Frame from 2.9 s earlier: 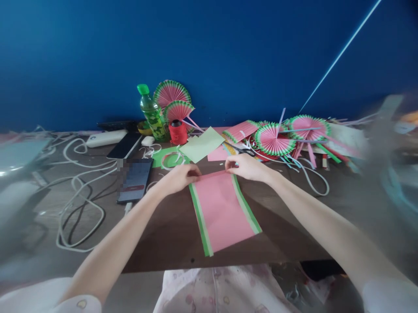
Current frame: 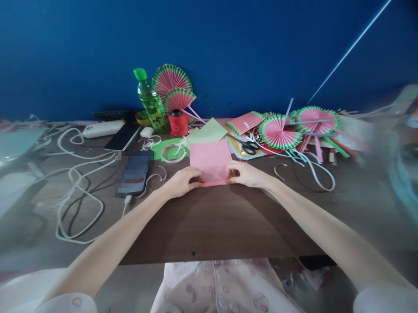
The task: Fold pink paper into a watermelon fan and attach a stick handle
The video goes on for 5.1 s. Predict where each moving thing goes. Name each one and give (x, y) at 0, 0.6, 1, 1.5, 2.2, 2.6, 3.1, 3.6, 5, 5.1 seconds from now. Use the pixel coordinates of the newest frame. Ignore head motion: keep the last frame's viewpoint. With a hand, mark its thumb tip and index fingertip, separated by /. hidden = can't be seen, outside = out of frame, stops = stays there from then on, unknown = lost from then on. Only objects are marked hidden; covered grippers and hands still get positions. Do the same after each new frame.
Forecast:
pink paper sheet with green edges: (211, 163) (211, 163) (211, 163) (210, 164) (211, 162) (211, 160) (211, 158) (213, 152) (219, 196) (219, 196)
left hand: (203, 185)/(203, 184) (203, 184)/(203, 186) (198, 183)/(213, 184) (195, 184)/(213, 188) (196, 187)/(196, 187) (195, 182)/(196, 182) (194, 181)/(197, 179) (189, 164)/(196, 164) (192, 167)/(197, 170) (192, 167)/(197, 170)
right hand: (228, 182)/(231, 180) (229, 182)/(232, 181) (226, 183)/(220, 181) (229, 182)/(219, 187) (228, 186)/(226, 186) (228, 183)/(224, 183) (231, 177)/(224, 178) (240, 159)/(228, 162) (233, 164)/(226, 167) (233, 164)/(227, 168)

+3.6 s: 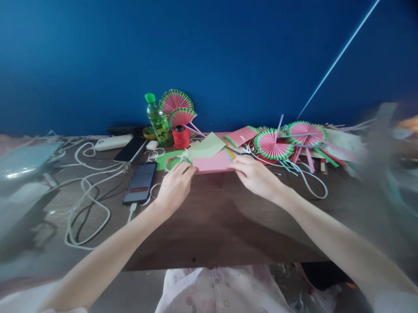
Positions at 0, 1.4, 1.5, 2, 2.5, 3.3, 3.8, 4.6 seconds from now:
pink paper sheet with green edges: (212, 163) (219, 204) (219, 204) (219, 205) (219, 206) (218, 206) (218, 205) (217, 212)
left hand: (191, 173)/(197, 173) (194, 177)/(199, 179) (194, 176)/(199, 180) (195, 181)/(197, 183) (196, 186)/(204, 182) (200, 187)/(207, 181) (200, 184)/(201, 182) (199, 183)/(203, 184)
right hand: (237, 169)/(226, 172) (231, 173)/(225, 177) (232, 174)/(226, 178) (232, 177)/(229, 181) (230, 185)/(217, 177) (228, 187)/(217, 177) (231, 182)/(227, 183) (232, 181)/(225, 181)

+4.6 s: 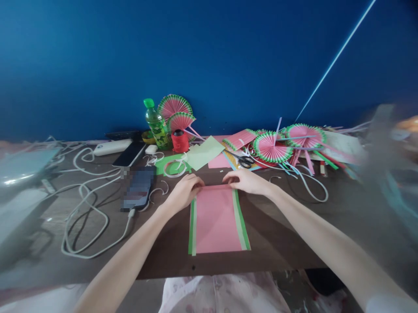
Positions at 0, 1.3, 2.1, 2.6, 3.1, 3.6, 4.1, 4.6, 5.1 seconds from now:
pink paper sheet with green edges: (217, 217) (209, 177) stops
left hand: (199, 188)/(203, 189) (202, 199)/(203, 198) (204, 196)/(204, 198) (203, 198)/(204, 197) (204, 198)/(203, 198) (205, 198)/(202, 198) (203, 196)/(207, 195) (200, 197)/(213, 200) (196, 193)/(209, 197)
right hand: (231, 185)/(225, 185) (229, 196)/(221, 195) (223, 194)/(222, 193) (224, 194)/(223, 192) (223, 195)/(224, 193) (224, 195)/(225, 193) (225, 195)/(215, 196) (225, 196)/(217, 199) (228, 195)/(220, 197)

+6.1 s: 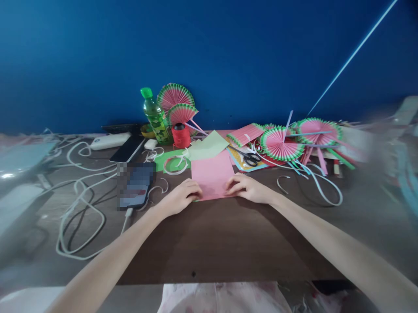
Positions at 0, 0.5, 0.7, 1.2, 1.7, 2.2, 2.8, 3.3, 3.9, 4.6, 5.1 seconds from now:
pink paper sheet with green edges: (212, 177) (213, 176) (213, 173) (213, 171) (213, 171) (214, 166) (218, 200) stops
left hand: (199, 196)/(203, 200) (201, 201)/(200, 201) (199, 195)/(200, 196) (199, 191)/(199, 193) (198, 191)/(199, 192) (190, 168)/(195, 169) (196, 176)/(199, 177) (197, 176)/(200, 177) (194, 177)/(200, 177) (191, 178)/(198, 181) (193, 180)/(195, 184)
right hand: (231, 194)/(224, 197) (232, 193)/(225, 196) (232, 189)/(226, 193) (230, 190)/(227, 189) (232, 187)/(226, 188) (242, 167)/(231, 168) (229, 175)/(225, 176) (229, 176)/(224, 175) (231, 175)/(225, 176) (233, 176)/(225, 178) (232, 177)/(229, 180)

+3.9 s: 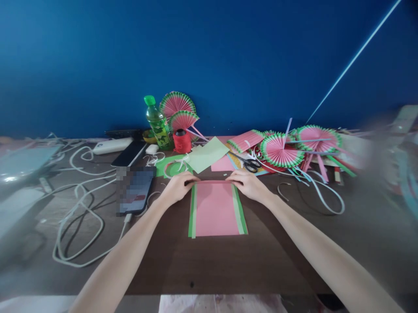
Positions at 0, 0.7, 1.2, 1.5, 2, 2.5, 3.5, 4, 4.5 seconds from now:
left hand: (194, 183)/(200, 182) (191, 184)/(198, 186) (193, 186)/(195, 190) (191, 189)/(197, 191) (198, 195)/(209, 186) (199, 196)/(207, 188) (199, 189)/(203, 185) (207, 185)/(207, 184) (207, 182)/(211, 179)
right hand: (232, 181)/(225, 182) (234, 182)/(226, 184) (232, 183)/(229, 186) (237, 186)/(228, 186) (229, 192)/(216, 181) (228, 192)/(215, 182) unknown

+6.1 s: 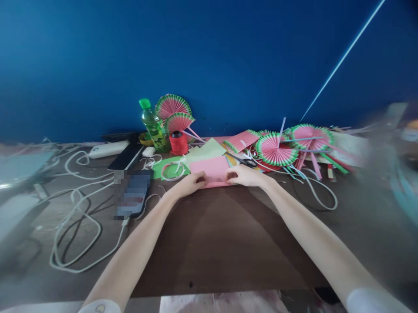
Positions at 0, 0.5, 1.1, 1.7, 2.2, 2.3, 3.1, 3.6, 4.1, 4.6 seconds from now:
left hand: (206, 183)/(206, 185) (200, 187)/(202, 187) (200, 189)/(199, 188) (200, 189)/(198, 188) (201, 188)/(203, 184) (201, 188)/(205, 186) (195, 188)/(208, 192) (192, 187)/(208, 190) (201, 192)/(203, 184) (200, 180)/(201, 181)
right hand: (229, 183)/(227, 184) (228, 185)/(226, 186) (228, 185)/(227, 185) (228, 186)/(229, 185) (228, 186)/(225, 185) (229, 186)/(221, 185) (235, 186)/(220, 190) (229, 188)/(224, 192) (228, 189)/(225, 186) (230, 181)/(226, 183)

